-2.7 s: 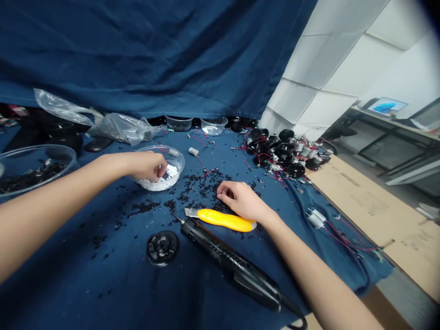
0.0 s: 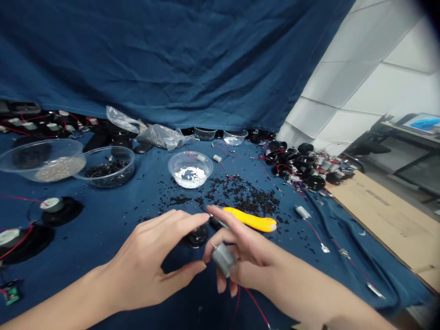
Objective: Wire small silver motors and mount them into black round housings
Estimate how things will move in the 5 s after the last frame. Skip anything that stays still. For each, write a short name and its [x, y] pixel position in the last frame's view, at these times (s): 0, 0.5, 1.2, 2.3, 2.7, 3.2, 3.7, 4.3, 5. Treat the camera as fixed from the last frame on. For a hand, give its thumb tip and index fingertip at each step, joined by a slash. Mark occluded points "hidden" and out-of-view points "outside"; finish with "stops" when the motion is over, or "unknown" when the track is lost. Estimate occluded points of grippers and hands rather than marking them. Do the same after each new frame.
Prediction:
small silver motor with wires: [224, 258] [198, 255] [210, 254] [228, 228] [221, 226] [190, 219] [187, 221] [190, 235] [194, 243]
black round housing: [197, 236] [197, 236] [182, 234] [139, 227] stops
left hand: [199, 254]/[210, 222] [198, 264]/[207, 251] [176, 239]/[176, 247] [198, 164]/[193, 163] [189, 227]/[197, 226] [185, 231]/[191, 234] [186, 232]/[187, 237] [189, 243]/[190, 248] [188, 250]/[187, 257]
right hand: [228, 277]/[210, 208] [203, 260]/[194, 227] [199, 268]/[197, 259] [215, 234]/[216, 238] [213, 227]/[210, 232] [190, 231]/[188, 223] [188, 235]/[186, 222] [186, 249]/[187, 240] [189, 254]/[190, 246]

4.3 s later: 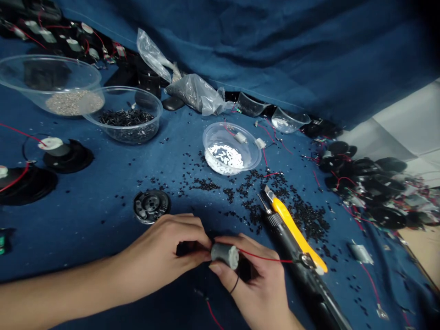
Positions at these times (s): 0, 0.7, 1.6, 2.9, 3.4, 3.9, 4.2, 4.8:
small silver motor with wires: [224, 255] [223, 262] [223, 265] hidden hidden hidden hidden [220, 251]
left hand: [212, 250]/[213, 260] [206, 254]/[204, 266] [206, 254]/[201, 265] [215, 259]/[229, 226] [213, 254]/[215, 239] [206, 250]/[202, 245] [207, 248]/[201, 246] [206, 246]/[202, 241]
right hand: [209, 264]/[211, 248] [210, 267]/[213, 256] [211, 273]/[212, 254] [223, 259]/[231, 258] [229, 263]/[231, 265] [225, 266]/[223, 270] [225, 267]/[222, 269] [224, 264]/[228, 265]

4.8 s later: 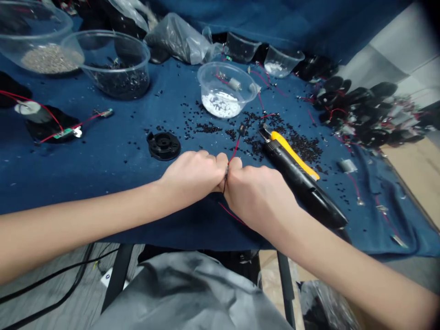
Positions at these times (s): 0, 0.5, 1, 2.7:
small silver motor with wires: [228, 171] [232, 170] [246, 149] [206, 142]
small white plastic gear: hidden hidden [233, 156] [214, 134]
left hand: [216, 170]/[212, 169] [231, 176]/[220, 170] [227, 158]/[227, 164] [228, 146]/[224, 156]
right hand: [233, 176]/[236, 178] [224, 178]/[240, 181] [251, 136]/[251, 168] unknown

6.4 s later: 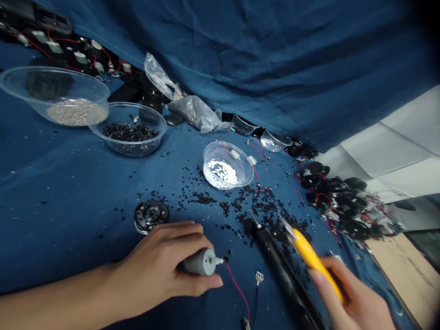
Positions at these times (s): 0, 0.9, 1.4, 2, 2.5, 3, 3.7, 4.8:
small silver motor with wires: [201, 262] [197, 260] [224, 246] [312, 279] [282, 255] [276, 268] [216, 263] [219, 259]
black round housing: [151, 216] [151, 216] [155, 207] [159, 197] [191, 211] [204, 241] [197, 264] [195, 252]
yellow utility knife: [313, 260] [302, 254] stops
small white plastic gear: [219, 261] hidden hidden [327, 319] [281, 281] [270, 290] hidden hidden
left hand: [218, 273]/[204, 267] [201, 297]/[213, 275] [215, 235]/[213, 192] [172, 206]/[165, 195] [195, 226]/[197, 201] [205, 262]/[221, 215] [193, 288]/[224, 220] [201, 270]/[222, 221]
right hand: [307, 271]/[308, 270] [223, 265]/[210, 258] [219, 257]/[223, 256] [328, 266]/[300, 310] [289, 252]/[263, 235] [277, 257]/[258, 250] [211, 273]/[212, 252] [213, 278]/[215, 267]

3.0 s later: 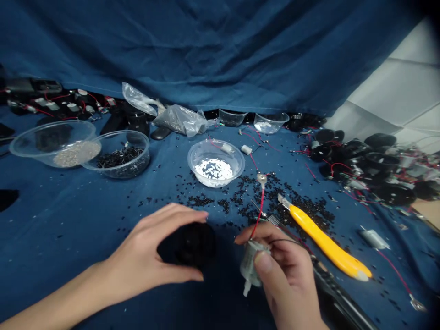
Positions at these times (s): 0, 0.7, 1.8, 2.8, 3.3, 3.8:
small silver motor with wires: [254, 262] [211, 265] [209, 261] hidden hidden hidden
black round housing: [192, 246] [196, 269] [192, 258] [196, 259] [201, 264] [191, 255]
small white plastic gear: [247, 288] hidden hidden [195, 259] [199, 261] [189, 251]
left hand: [199, 266]/[206, 216] [198, 293]/[216, 219] [204, 274]/[215, 221] [197, 262]/[201, 239] [208, 307]/[209, 229] [203, 298]/[198, 231]
right hand: [250, 251]/[239, 246] [208, 276]/[206, 255] [201, 282]/[206, 270] [217, 244]/[207, 247] [216, 246]/[209, 255] [237, 285]/[219, 263]

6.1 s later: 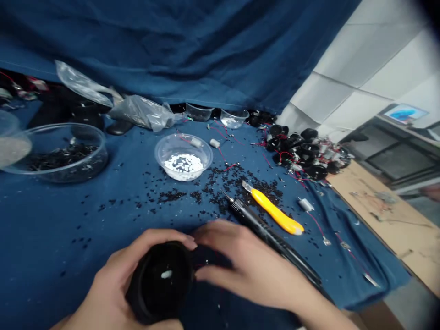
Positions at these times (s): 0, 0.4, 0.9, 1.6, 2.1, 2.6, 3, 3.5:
black round housing: [164, 280] [158, 285] [155, 289] [162, 282] stops
small white plastic gear: [166, 274] [159, 284] [155, 286] [163, 280] stops
left hand: [176, 319]/[177, 243] outside/[184, 258] outside/[184, 270] outside/[185, 266] outside/[185, 265] outside/[186, 266] outside/[187, 264] outside/[186, 266]
right hand: [197, 265]/[192, 253] [237, 191]/[230, 189] [220, 185]/[224, 185] [202, 190]/[207, 188] [210, 184]/[216, 187] [212, 183]/[216, 188] stops

